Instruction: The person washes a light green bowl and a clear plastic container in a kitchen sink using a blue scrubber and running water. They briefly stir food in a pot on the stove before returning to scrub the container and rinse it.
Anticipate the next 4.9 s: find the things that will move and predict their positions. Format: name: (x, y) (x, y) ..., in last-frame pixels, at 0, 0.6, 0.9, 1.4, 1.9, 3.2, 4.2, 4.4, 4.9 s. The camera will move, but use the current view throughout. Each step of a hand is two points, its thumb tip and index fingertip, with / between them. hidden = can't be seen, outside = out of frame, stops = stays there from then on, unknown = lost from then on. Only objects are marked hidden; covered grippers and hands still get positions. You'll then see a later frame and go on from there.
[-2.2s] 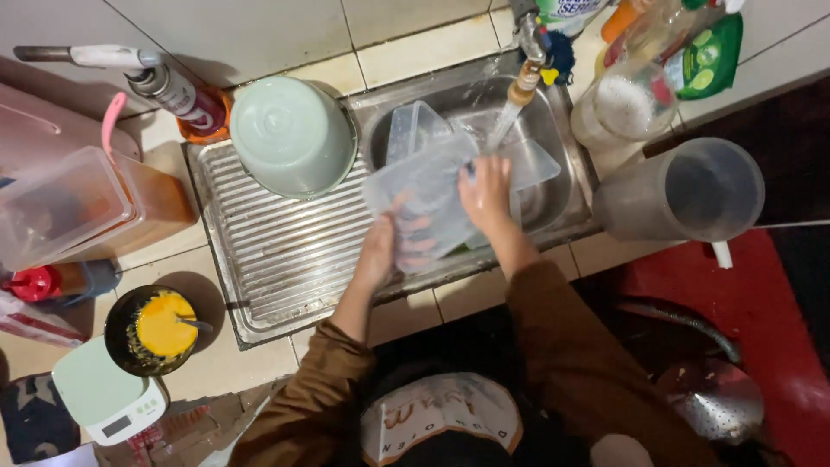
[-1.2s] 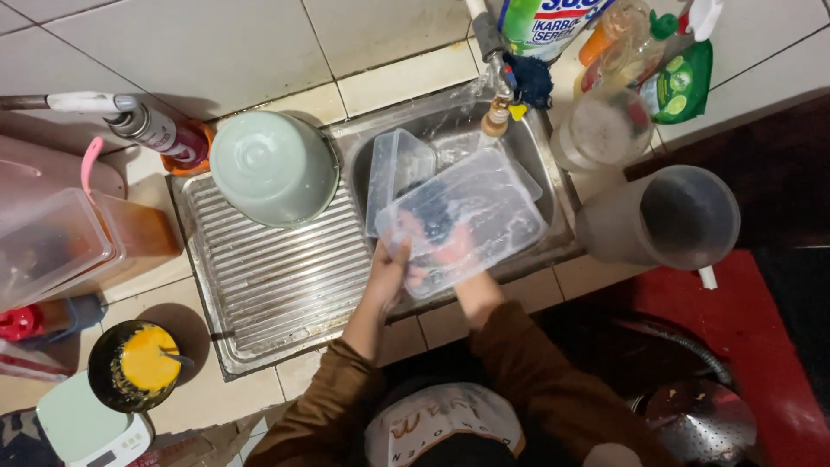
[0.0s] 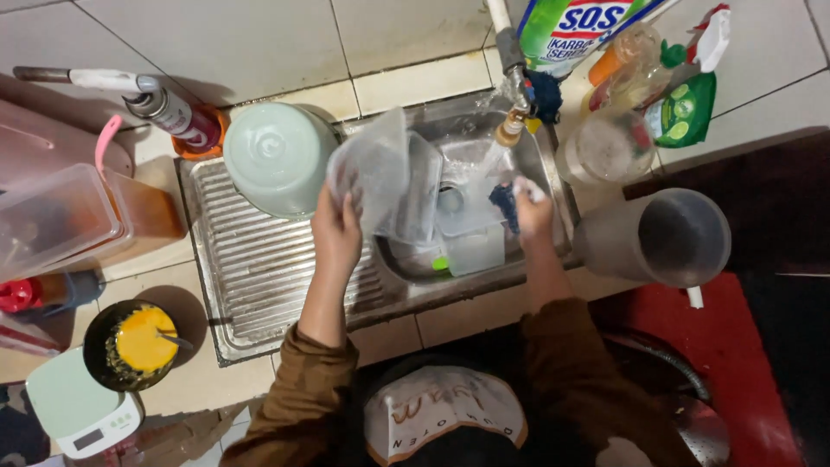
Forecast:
large clear plastic lid: (371, 171) (387, 168) (372, 215) (372, 215) (372, 215) (372, 215) hidden hidden hidden
clear rectangular plastic lid: (472, 236) (469, 241) (459, 219) (455, 215) (428, 204) (373, 200) (379, 205) stops
small clear plastic container: (493, 188) (493, 188) (493, 188) (493, 188) (493, 188) (501, 205) (475, 161) (441, 150) (438, 172)
dark blue scrubber: (504, 202) (483, 202) (472, 201) (400, 195) (450, 209) hidden (499, 193) (494, 202) (423, 185)
left hand: (350, 198)/(333, 169) (391, 183)/(379, 151) (434, 193)/(433, 203) (388, 211)/(409, 198) (385, 204)/(385, 180) (367, 197)/(343, 164) (456, 180)/(425, 169) (444, 185)/(403, 152) (399, 179)/(383, 176)
right hand: (506, 185)/(510, 182) (468, 213)/(465, 211) (469, 225)/(468, 211) (404, 219)/(402, 197) (441, 229)/(445, 219) (476, 239)/(487, 232) (484, 218)/(483, 213) (487, 203)/(494, 196) (421, 202)/(413, 193)

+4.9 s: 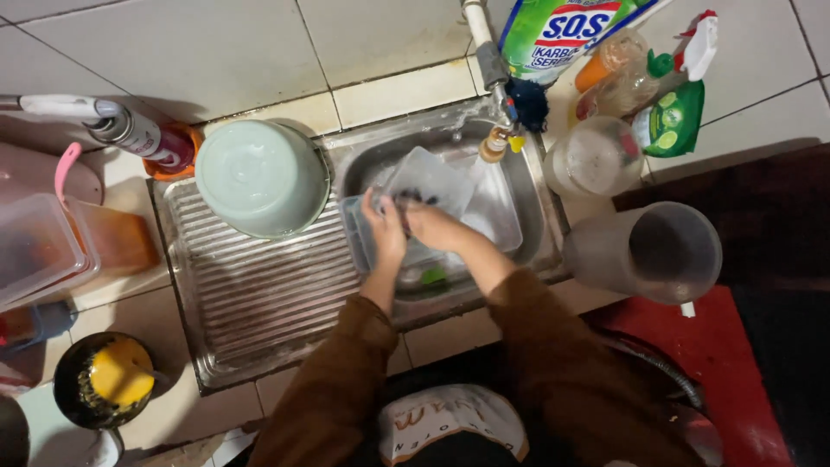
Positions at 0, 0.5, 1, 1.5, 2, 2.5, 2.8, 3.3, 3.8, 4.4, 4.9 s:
small clear plastic container: (427, 189) (456, 205) (455, 185) (442, 202) (433, 190) (447, 188) (437, 195) (440, 216) (419, 217) (416, 242) (378, 211)
dark blue scrubber: (412, 201) (452, 196) (417, 202) (438, 187) (414, 225) (415, 187) (405, 209) (437, 233) (403, 229) (428, 205) (407, 234)
left hand: (386, 197)/(370, 192) (403, 189)/(403, 193) (402, 186)/(407, 193) (404, 191)/(405, 196) (383, 191)/(383, 196) (394, 199)/(397, 204) (392, 200)/(395, 206) (425, 234)/(422, 232) (410, 244)/(410, 227) (381, 254)/(386, 242) (374, 233)/(374, 227)
right hand: (410, 219)/(402, 209) (462, 207)/(462, 201) (415, 213)/(412, 199) (445, 185)/(445, 175) (429, 230)/(415, 223) (422, 195)/(427, 170) (382, 211)/(392, 209) (452, 260)/(439, 231) (406, 244)/(412, 239) (414, 194)/(418, 189) (400, 233)/(416, 210)

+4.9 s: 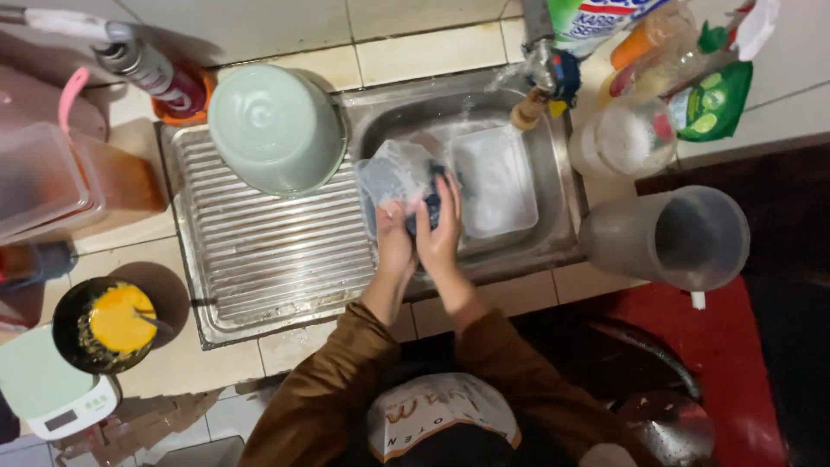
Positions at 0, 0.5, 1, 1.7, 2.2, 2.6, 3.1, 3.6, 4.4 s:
small clear plastic container: (399, 178) (415, 182) (449, 159) (492, 174) stops
small square plastic lid: hidden hidden hidden (424, 242) (416, 231) (415, 220) (439, 213) (406, 182) (433, 173)
dark blue scrubber: (432, 201) (454, 169) (447, 198) (439, 230) (420, 230) (398, 216) (451, 220) (439, 239) (438, 237)
small green-handled utensil: (440, 250) (440, 250) (440, 250) (440, 250) (440, 250) (440, 250) (440, 250) (440, 250) (424, 245)
left hand: (396, 199)/(395, 193) (397, 190)/(407, 189) (422, 169)/(423, 158) (410, 221)/(391, 226) (414, 248)/(394, 220) (398, 253)/(394, 203) (423, 214)/(405, 202) (395, 190)/(389, 186) (399, 232)/(393, 215)
right hand: (424, 200)/(443, 177) (454, 174)/(454, 164) (440, 253)/(436, 247) (433, 222)/(457, 202) (421, 215)/(427, 209) (399, 232)/(391, 210) (465, 176)/(464, 166) (437, 244)/(440, 229) (436, 253)/(431, 236)

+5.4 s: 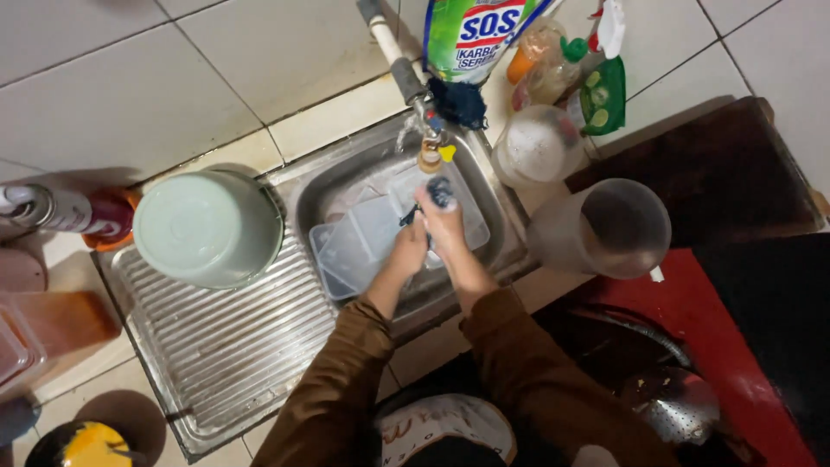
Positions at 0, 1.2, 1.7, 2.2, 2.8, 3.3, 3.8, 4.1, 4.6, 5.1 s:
dark blue scrubber: (440, 193) (532, 147) stops
small green-handled utensil: hidden (351, 217) (381, 201) (409, 186) hidden hidden (368, 204) (381, 203) (403, 201) (395, 202)
left hand: (423, 215)/(431, 236) (362, 210)/(369, 199) (441, 180)/(438, 177) (416, 185)/(422, 173) (403, 182)/(402, 175) (441, 180)/(447, 164) (380, 200)/(373, 182) (450, 164)/(450, 168) (405, 195)/(411, 182) (406, 199)/(408, 189)
right hand: (418, 187)/(420, 194) (446, 173)/(435, 161) (443, 190)/(441, 179) (432, 183)/(428, 186) (413, 166)/(403, 161) (442, 186)/(444, 182) (444, 164)/(428, 155) (455, 192)/(449, 182) (447, 170)/(434, 159) (445, 164)/(435, 153)

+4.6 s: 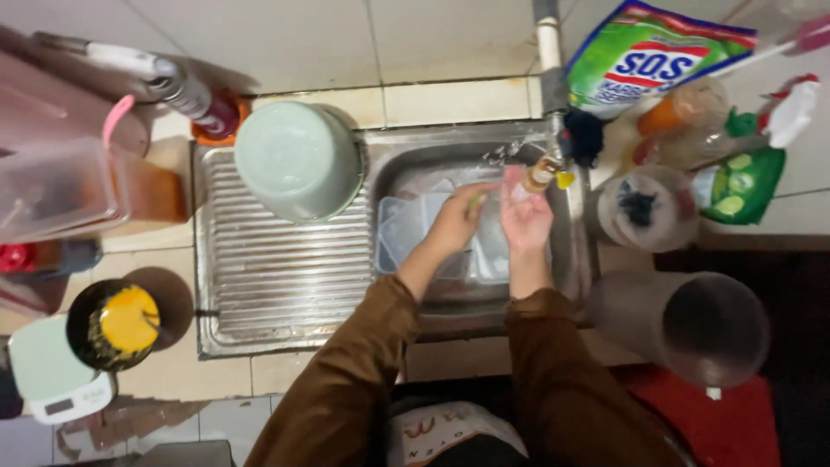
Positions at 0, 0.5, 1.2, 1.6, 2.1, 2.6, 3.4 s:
small green-handled utensil: (477, 202) (467, 200) (495, 206) (433, 266) outside outside hidden
left hand: (484, 198)/(495, 187) (480, 201)/(485, 192) (509, 210)/(516, 200) (437, 275)/(452, 261) (350, 248)/(368, 232) outside outside
right hand: (532, 189)/(523, 174) (535, 183)/(528, 169) (499, 239)/(522, 197) (418, 289)/(447, 255) (363, 387)/(375, 349) outside unknown

